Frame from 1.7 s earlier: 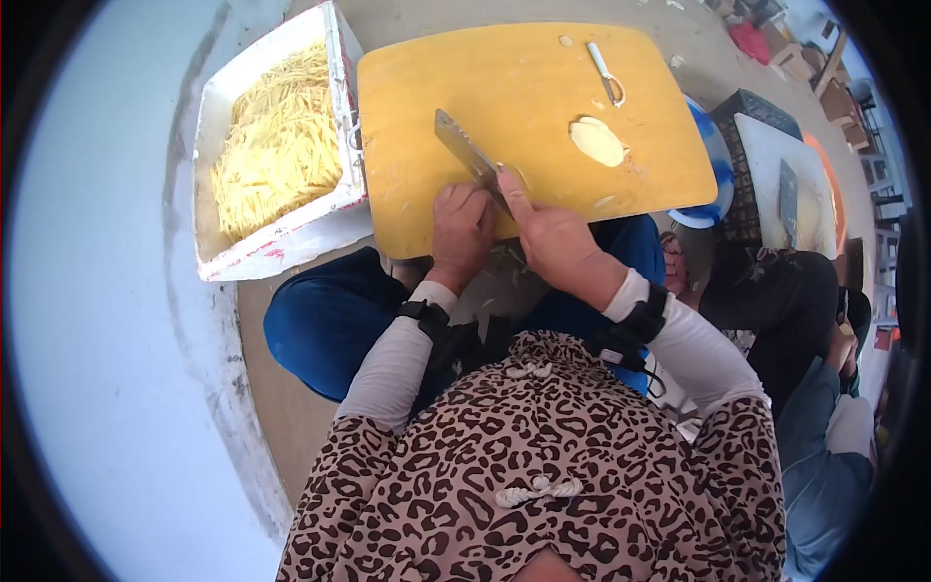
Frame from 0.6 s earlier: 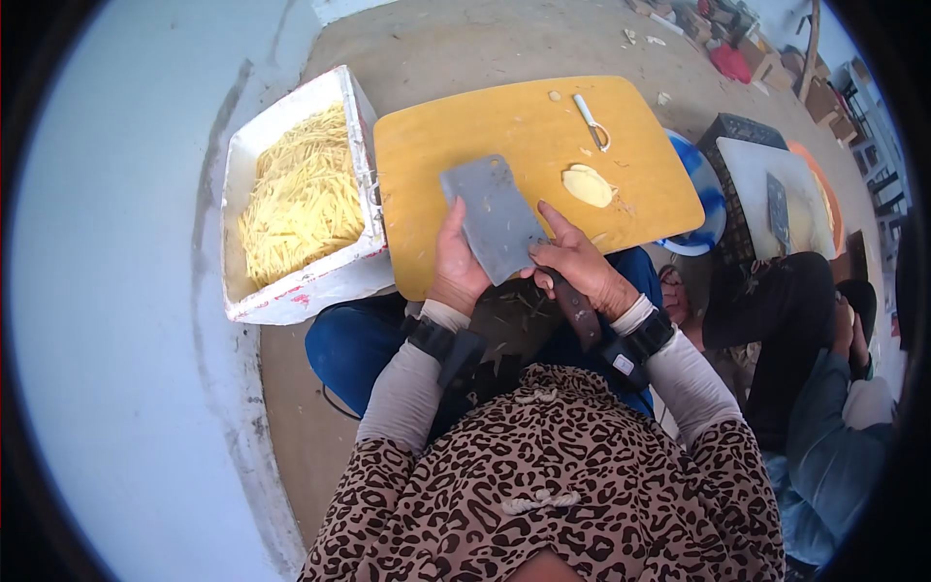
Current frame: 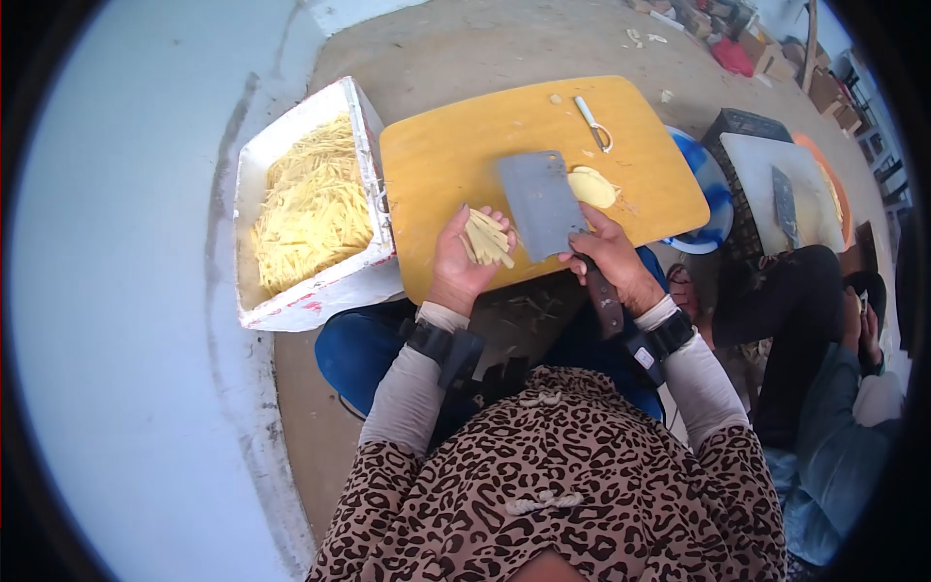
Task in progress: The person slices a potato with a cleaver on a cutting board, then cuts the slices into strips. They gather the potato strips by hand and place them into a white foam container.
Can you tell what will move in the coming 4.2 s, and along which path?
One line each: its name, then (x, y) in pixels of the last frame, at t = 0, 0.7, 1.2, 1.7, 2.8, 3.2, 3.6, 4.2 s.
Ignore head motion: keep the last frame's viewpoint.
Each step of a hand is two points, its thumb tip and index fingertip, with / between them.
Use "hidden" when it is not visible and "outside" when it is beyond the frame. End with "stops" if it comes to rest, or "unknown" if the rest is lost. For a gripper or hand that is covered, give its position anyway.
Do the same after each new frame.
steel cleaver with dark handle: (543, 207) (585, 226) (590, 237) (561, 252) (446, 171) (346, 183) (481, 200) (551, 243)
few thin potato strips: hidden (515, 240) (515, 240) (515, 240) (433, 173) hidden hidden hidden
left hand: (463, 205)/(489, 206) (240, 168)/(260, 188) (463, 194)/(459, 199) (511, 258)/(487, 239) (426, 157)/(427, 154) (282, 196)/(278, 187) (280, 202)/(283, 199) (510, 282)/(504, 268)
right hand: (571, 240)/(565, 206) (610, 261)/(603, 226) (611, 275)/(612, 235) (586, 298)/(587, 251) (495, 229)/(490, 166) (398, 223)/(387, 163) (516, 241)/(515, 193) (575, 281)/(574, 241)

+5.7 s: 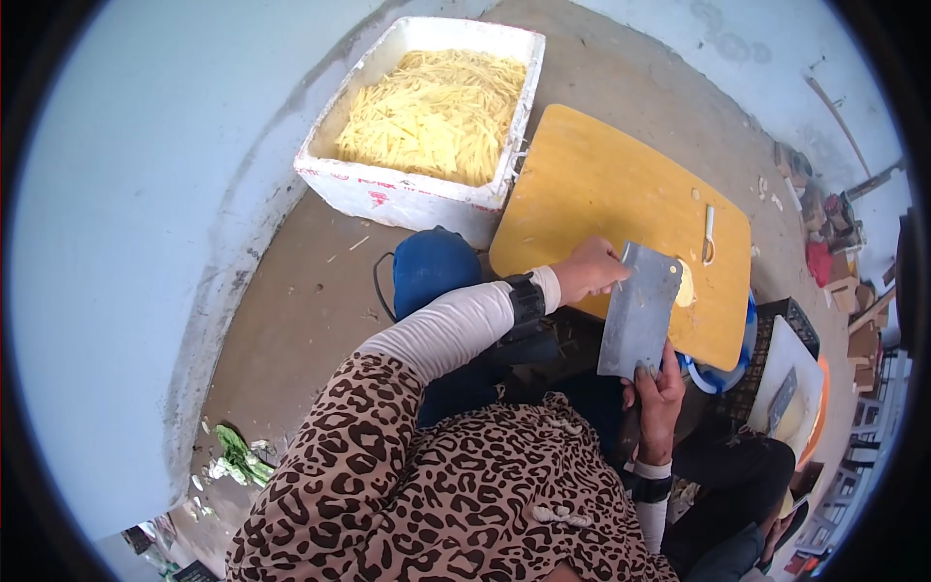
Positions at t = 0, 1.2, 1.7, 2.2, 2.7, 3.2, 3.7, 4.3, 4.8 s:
left hand: (625, 273)/(618, 273) (396, 135)/(404, 128) (397, 142)/(400, 137) (451, 139)/(441, 126) (407, 134)/(404, 124) (470, 149)/(467, 142) (455, 135)/(454, 134) (437, 144)/(447, 137) (543, 126)/(538, 126)

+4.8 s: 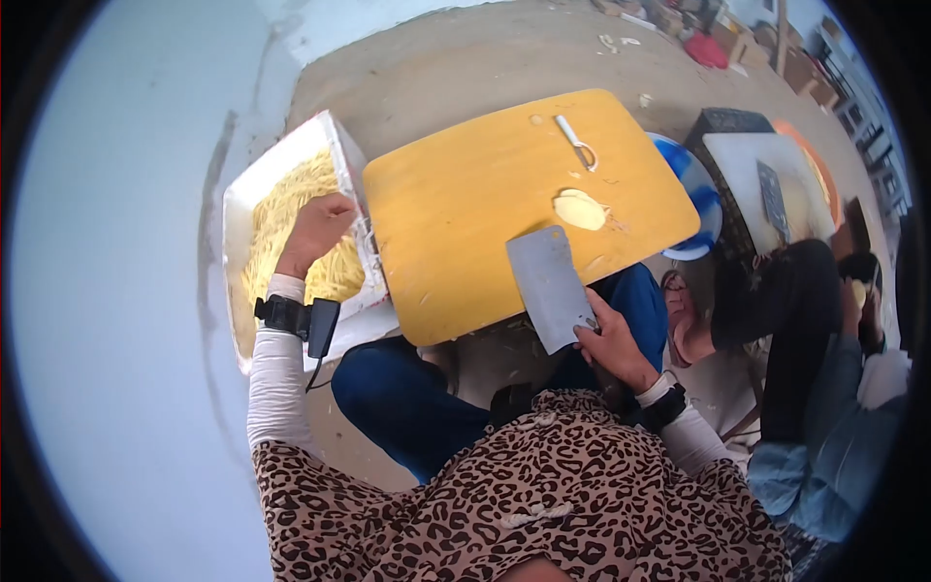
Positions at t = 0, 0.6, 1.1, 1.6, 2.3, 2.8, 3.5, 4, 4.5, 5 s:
steel cleaver with dark handle: (551, 287) (562, 298) (568, 300) (566, 299) (562, 297) (569, 274) (527, 256) (528, 262) (524, 267) (519, 272)
stack of potato slices: (580, 210) (587, 212) (580, 216) (576, 221) (493, 223) (501, 274) (489, 269) (490, 266) (492, 270) (490, 273)
left hand: (348, 214)/(348, 215) (575, 208)/(585, 187) (572, 211)/(582, 200) (571, 218)/(576, 211) (482, 224)/(489, 220) (489, 277)/(496, 268) (477, 288)/(473, 259) (499, 290)/(478, 251) (492, 287)/(479, 256) (490, 286)/(479, 255)
right hand: (579, 329)/(578, 287) (589, 336)/(587, 296) (592, 336)/(587, 297) (589, 337)/(585, 295) (584, 337)/(582, 295) (594, 318)/(595, 280) (578, 316)/(567, 273) (574, 311)/(562, 273) (570, 315)/(559, 272) (565, 324)/(549, 272)

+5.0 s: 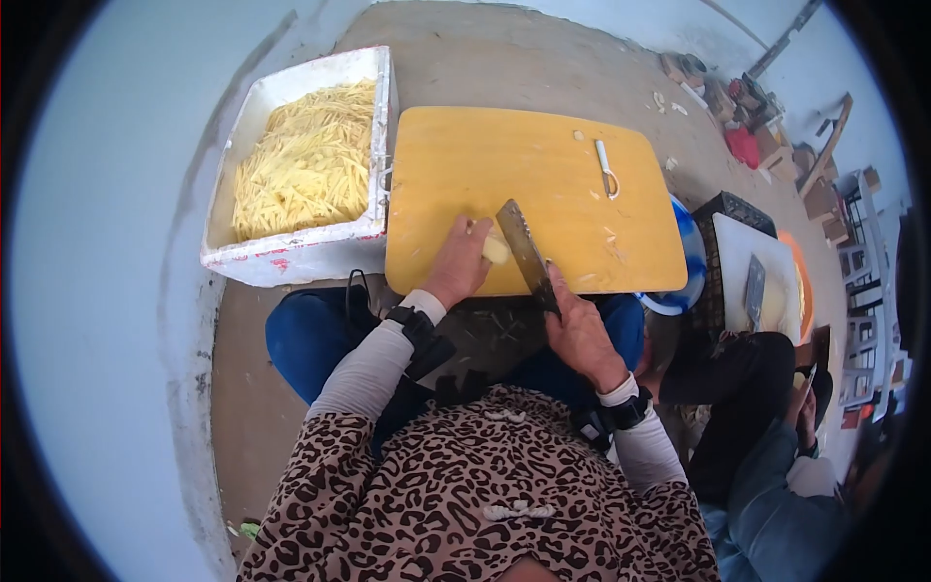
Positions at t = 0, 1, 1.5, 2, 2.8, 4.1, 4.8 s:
steel cleaver with dark handle: (527, 255) (531, 247) (521, 249) (518, 242) stops
left hand: (488, 260)/(490, 227) (469, 245)/(470, 224) (500, 275)/(504, 250) (502, 272)/(502, 249) stops
right hand: (551, 317)/(555, 264) (567, 302)/(564, 254) (562, 303)/(556, 255) (558, 299)/(551, 249) (551, 285)/(547, 237) (564, 301)/(548, 244) (560, 296)/(549, 240)

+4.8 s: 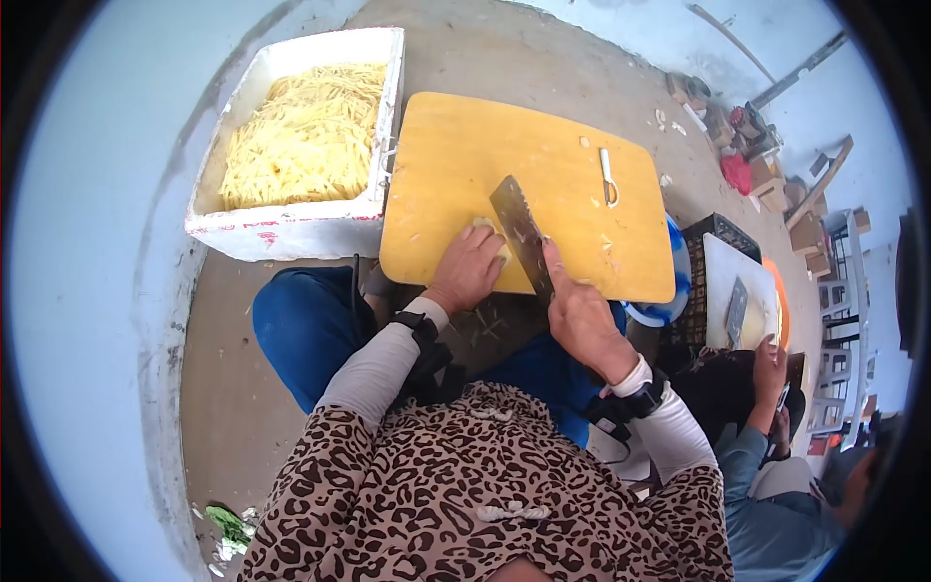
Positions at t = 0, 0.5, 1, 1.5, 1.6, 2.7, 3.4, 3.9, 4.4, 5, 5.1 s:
steel cleaver with dark handle: (521, 236) (498, 221) (520, 246) (502, 221) (515, 231) (530, 240) stops
right hand: (559, 297)/(556, 240) (536, 299)/(529, 245) (561, 311)/(555, 255) (534, 298)/(534, 243) (539, 296)/(546, 242) (561, 285)/(572, 243) (535, 398)/(533, 394) (511, 416)/(499, 415) (489, 414)/(485, 411) (493, 418)/(478, 421) (491, 421)/(476, 424)

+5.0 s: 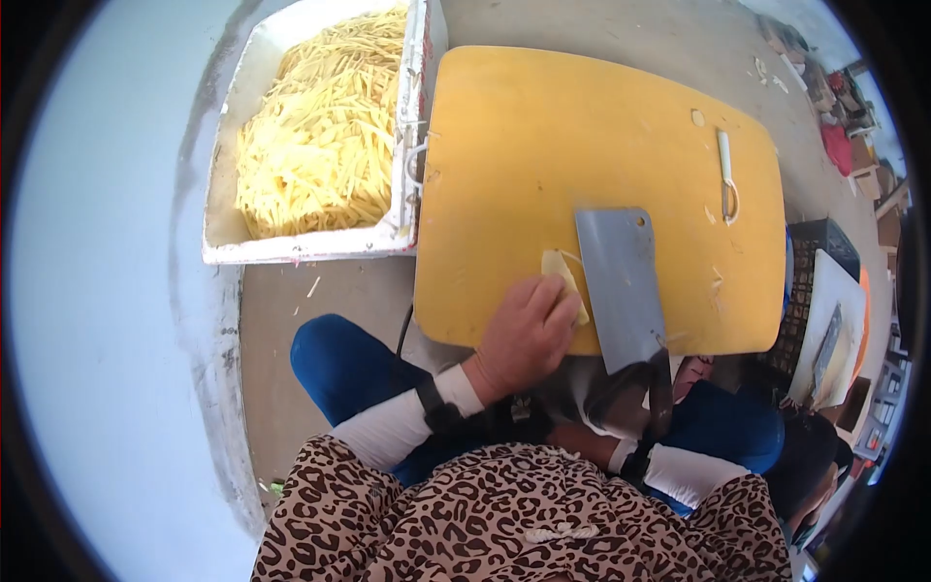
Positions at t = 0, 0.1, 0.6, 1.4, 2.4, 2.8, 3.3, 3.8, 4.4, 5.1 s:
stack of potato slices: (564, 284) (565, 279) (562, 278) (555, 274) (573, 295) (576, 303) (577, 302) (570, 302) stops
right hand: (549, 452)/(534, 450) (547, 455)/(532, 452) (555, 474)/(543, 470) (552, 445)/(544, 443) (548, 433)/(547, 422) (652, 397)/(659, 377) (641, 369)/(666, 324) (650, 372)/(657, 339) (661, 379)/(678, 353) (640, 383)/(655, 363)

